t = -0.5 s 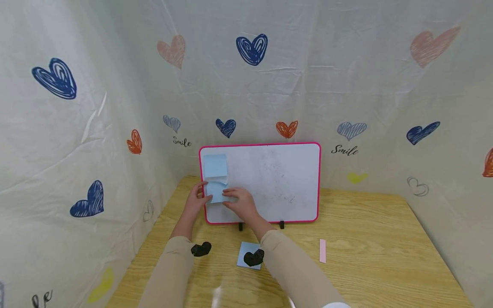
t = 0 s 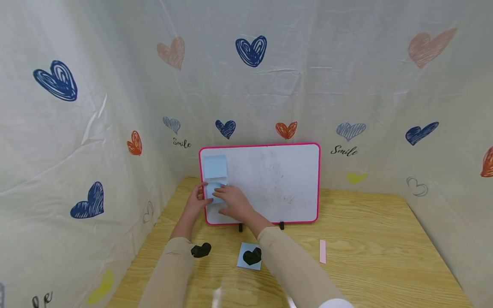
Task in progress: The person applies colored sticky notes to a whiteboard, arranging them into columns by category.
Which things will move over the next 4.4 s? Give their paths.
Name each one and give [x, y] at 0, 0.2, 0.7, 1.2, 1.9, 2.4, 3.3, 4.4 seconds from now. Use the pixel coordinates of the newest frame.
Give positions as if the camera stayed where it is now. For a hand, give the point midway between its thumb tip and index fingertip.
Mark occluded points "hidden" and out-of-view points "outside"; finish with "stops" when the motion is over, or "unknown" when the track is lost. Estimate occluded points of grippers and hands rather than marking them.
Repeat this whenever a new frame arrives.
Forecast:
left hand: [205, 192] [205, 192] [206, 192] [206, 193] [206, 202] [214, 219] [242, 252] [244, 259]
right hand: [212, 205] [213, 207] [215, 207] [220, 205] [236, 210] [247, 225] [254, 252] [252, 260]

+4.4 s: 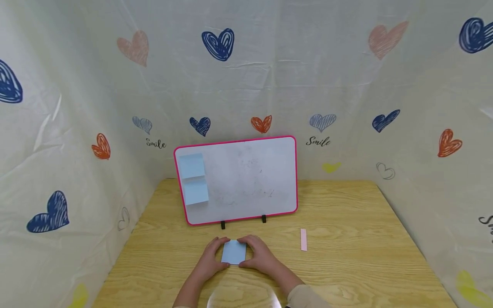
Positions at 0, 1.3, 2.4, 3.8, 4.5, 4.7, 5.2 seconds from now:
light blue square sticky note: hidden [234, 247] [237, 243] [239, 240] stops
right hand: [234, 255] [238, 257] [243, 245] [245, 240] stops

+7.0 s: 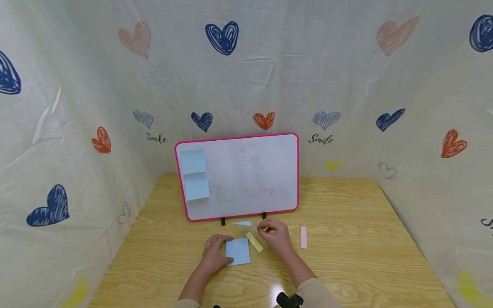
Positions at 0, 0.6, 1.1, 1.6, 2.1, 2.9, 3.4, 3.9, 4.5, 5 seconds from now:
light blue square sticky note: [245, 224] [235, 218] [221, 217] [206, 215] [199, 212] [197, 209] [196, 208] [196, 209] stops
left hand: [230, 253] [227, 247] [212, 239] [202, 228] [194, 221] [182, 221] [177, 221] [179, 218] [184, 213] [186, 211]
right hand: [256, 231] [246, 224] [230, 219] [213, 223] [204, 223] [201, 218] [199, 216] [198, 217] stops

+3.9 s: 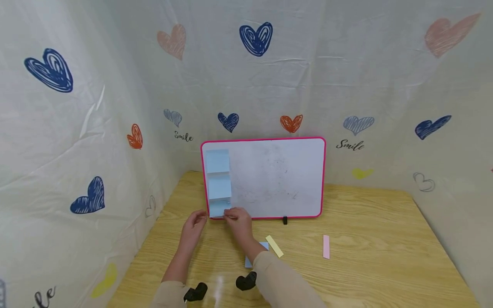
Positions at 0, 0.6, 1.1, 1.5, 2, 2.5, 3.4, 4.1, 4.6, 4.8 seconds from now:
left hand: [202, 215] [207, 211] [208, 209] [209, 210] [209, 210] [208, 211] [209, 211] [212, 212] [227, 217] [240, 220]
right hand: [221, 216] [220, 218] [219, 218] [217, 217] [213, 216] [216, 216] [234, 214] [256, 214] [270, 222] [274, 226]

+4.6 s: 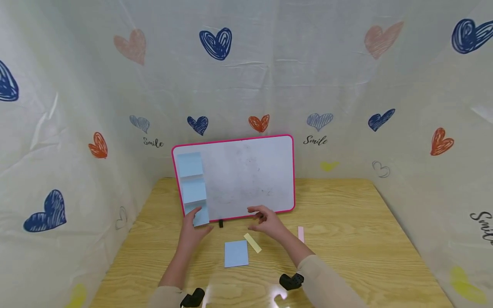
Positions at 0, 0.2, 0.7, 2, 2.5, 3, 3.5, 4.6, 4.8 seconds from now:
light blue square sticky note pad: [236, 253] [236, 253] [236, 253] [225, 252] stops
left hand: [202, 219] [216, 221] [242, 233] [254, 242] stops
right hand: [245, 220] [248, 224] [252, 234] [256, 247] [254, 249] [254, 249] [253, 248] stops

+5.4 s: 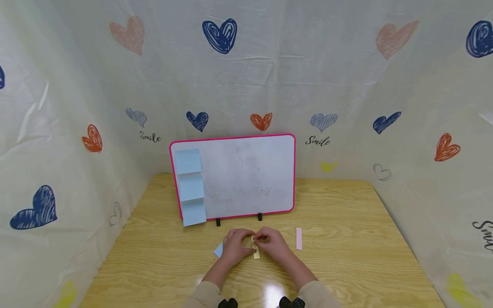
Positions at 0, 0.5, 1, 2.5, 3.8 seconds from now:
narrow yellow sticky note: [254, 239] [255, 236] [256, 234] [256, 227] [238, 177]
left hand: [252, 244] [252, 245] [252, 245] [251, 241] [236, 216]
right hand: [252, 244] [255, 241] [256, 237] [256, 222] [238, 185]

